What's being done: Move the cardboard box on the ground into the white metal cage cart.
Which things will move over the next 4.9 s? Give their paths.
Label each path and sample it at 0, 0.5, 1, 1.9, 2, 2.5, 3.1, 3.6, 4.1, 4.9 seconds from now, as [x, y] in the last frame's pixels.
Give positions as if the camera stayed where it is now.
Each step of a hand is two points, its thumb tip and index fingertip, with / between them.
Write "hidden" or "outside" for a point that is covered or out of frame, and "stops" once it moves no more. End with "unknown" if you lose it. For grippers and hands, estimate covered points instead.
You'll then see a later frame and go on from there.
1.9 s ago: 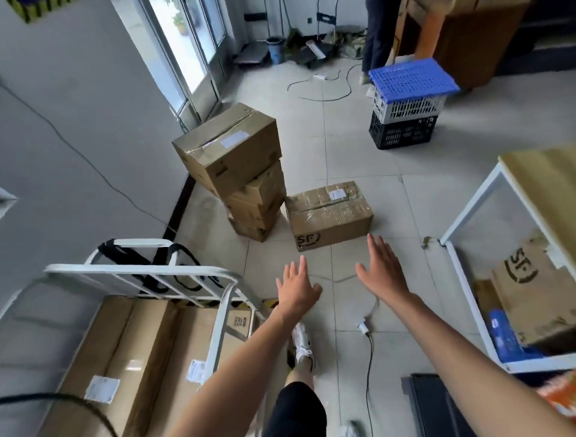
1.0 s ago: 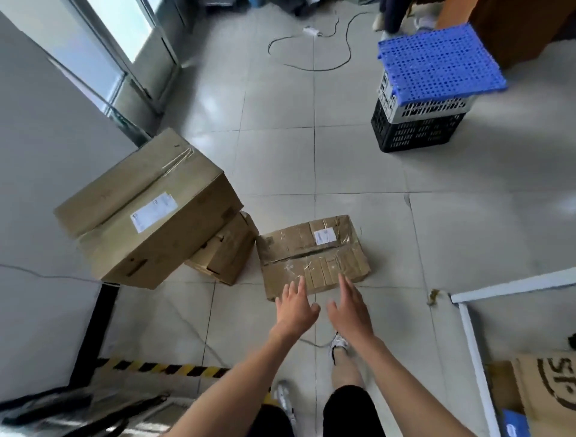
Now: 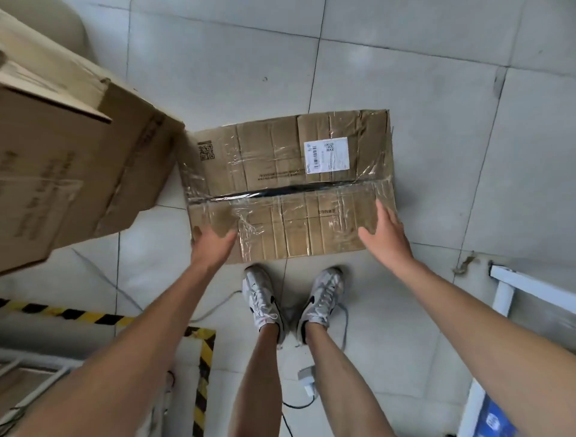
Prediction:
wrinkled taped SF cardboard box: [292, 187] [296, 178] [285, 246] hidden hidden hidden hidden hidden outside outside
left hand: [236, 229]/[207, 213] [216, 185]/[188, 179] [197, 262]/[181, 266] unknown
right hand: [361, 228]/[381, 199] [356, 186]/[401, 153] [373, 232]/[394, 228] unknown

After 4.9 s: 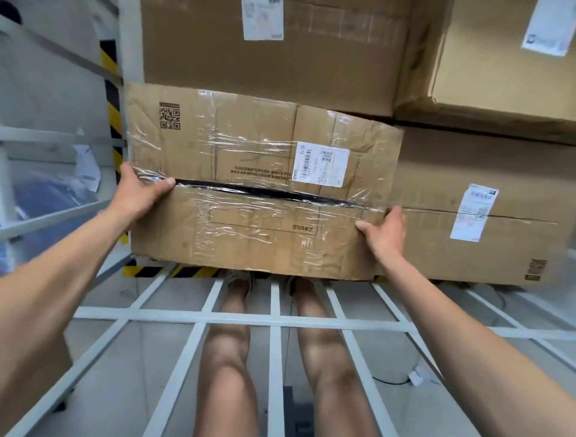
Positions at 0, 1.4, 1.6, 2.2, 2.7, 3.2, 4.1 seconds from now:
wrinkled taped SF cardboard box: [261, 187] outside stops

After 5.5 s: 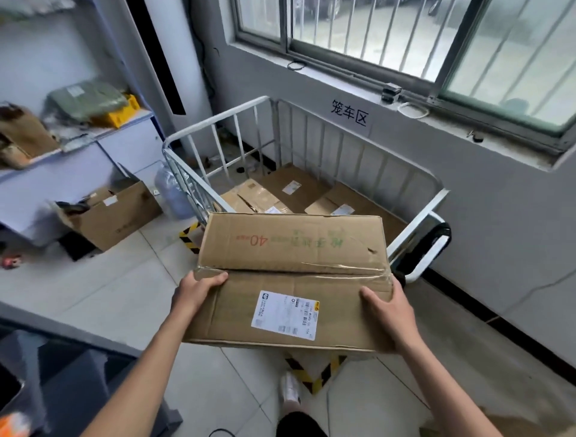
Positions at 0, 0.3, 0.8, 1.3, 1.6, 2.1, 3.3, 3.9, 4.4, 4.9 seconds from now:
cardboard box with red 40 and green print: [292, 278] [260, 224] [196, 164] [207, 131] [227, 136] [249, 148] [295, 165] [295, 170] [296, 166] [296, 166]
left hand: [224, 271]/[211, 275] [198, 210]/[189, 218] [146, 156]/[142, 167] [172, 104]/[172, 114] [204, 108]/[199, 116] [233, 123]/[231, 132] [279, 151]/[276, 152] [277, 156]/[272, 153] [271, 159]/[277, 152] [268, 157]/[283, 158]
right hand: [363, 287]/[382, 274] [313, 218]/[330, 214] [234, 148]/[251, 147] [233, 129]/[243, 136] [254, 135]/[258, 142] [267, 156]/[277, 158] [311, 178]/[320, 182] [310, 185]/[319, 188] [281, 175]/[295, 177] [267, 178]/[286, 184]

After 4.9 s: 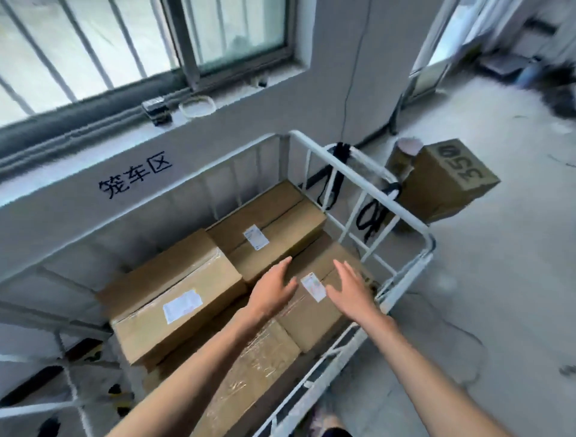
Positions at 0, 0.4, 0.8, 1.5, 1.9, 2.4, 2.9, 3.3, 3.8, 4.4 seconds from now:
cardboard shoe box marked 350: [455, 171] [455, 171] [455, 171] [455, 171] [455, 171] [455, 171] [461, 167] [456, 164] [472, 135] [496, 176]
left hand: [296, 278]/[288, 257] [468, 251]/[456, 223] [553, 220]/[538, 196] [543, 149]/[529, 141] [502, 154]/[489, 150] [463, 151]/[452, 140] [447, 155]/[431, 153] [446, 155]/[429, 154] [478, 130]/[453, 138] [547, 181]/[525, 208]
right hand: [327, 284]/[336, 259] [494, 274]/[507, 251] outside [557, 169]/[564, 162] [513, 168]/[513, 166] [476, 177]/[487, 182] [479, 170]/[498, 170] [482, 166]/[493, 169] [506, 122]/[497, 122] [505, 143]/[479, 137]

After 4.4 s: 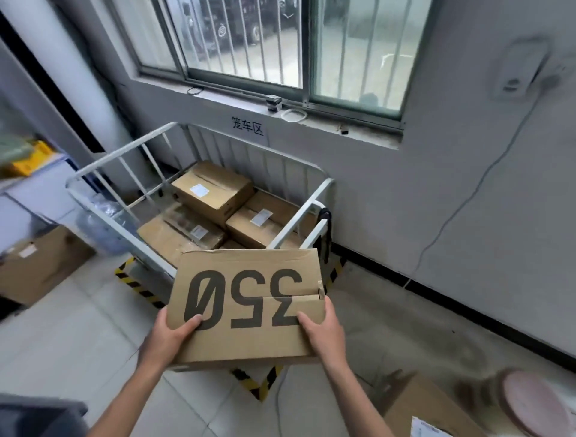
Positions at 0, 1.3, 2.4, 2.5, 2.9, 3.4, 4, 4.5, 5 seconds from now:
cardboard shoe box marked 350: [246, 305] [187, 210] [230, 248] [231, 249] [232, 252] [231, 246] stops
left hand: [200, 316]/[182, 308] [154, 202]/[152, 202] [211, 240]/[209, 234] [211, 241]/[209, 234] [213, 247]/[211, 240] [213, 245]/[211, 231] [220, 226]/[233, 212] [274, 344]/[303, 321] outside/[397, 426]
right hand: [299, 313]/[319, 295] [209, 221]/[229, 220] [243, 267]/[256, 268] [244, 268]/[256, 269] [244, 268]/[256, 270] [241, 261]/[258, 262] [234, 238]/[254, 239] [253, 410]/outside outside

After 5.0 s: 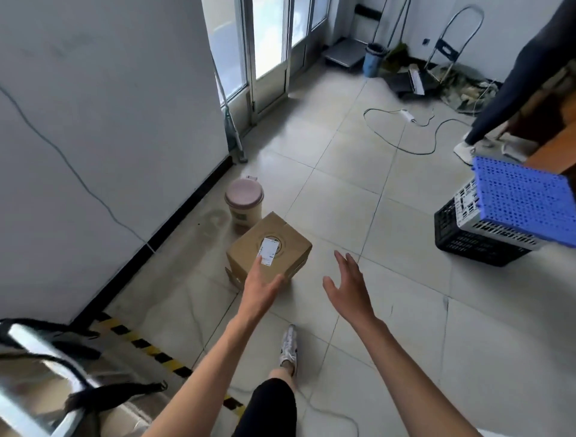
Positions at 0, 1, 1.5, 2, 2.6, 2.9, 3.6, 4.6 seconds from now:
cardboard box with round logo: [269, 250] [269, 250] [269, 254] [257, 233] [177, 339] [166, 388] outside hidden
left hand: [280, 278]/[260, 257] [270, 253]/[251, 260] [268, 264]/[249, 276] [257, 243]/[240, 261] [189, 372]/[155, 433] outside outside unknown
right hand: [327, 277]/[335, 253] [290, 227]/[290, 216] [293, 244]/[296, 232] [282, 217]/[279, 207] [219, 288]/[202, 264] [206, 347]/[190, 311] outside unknown

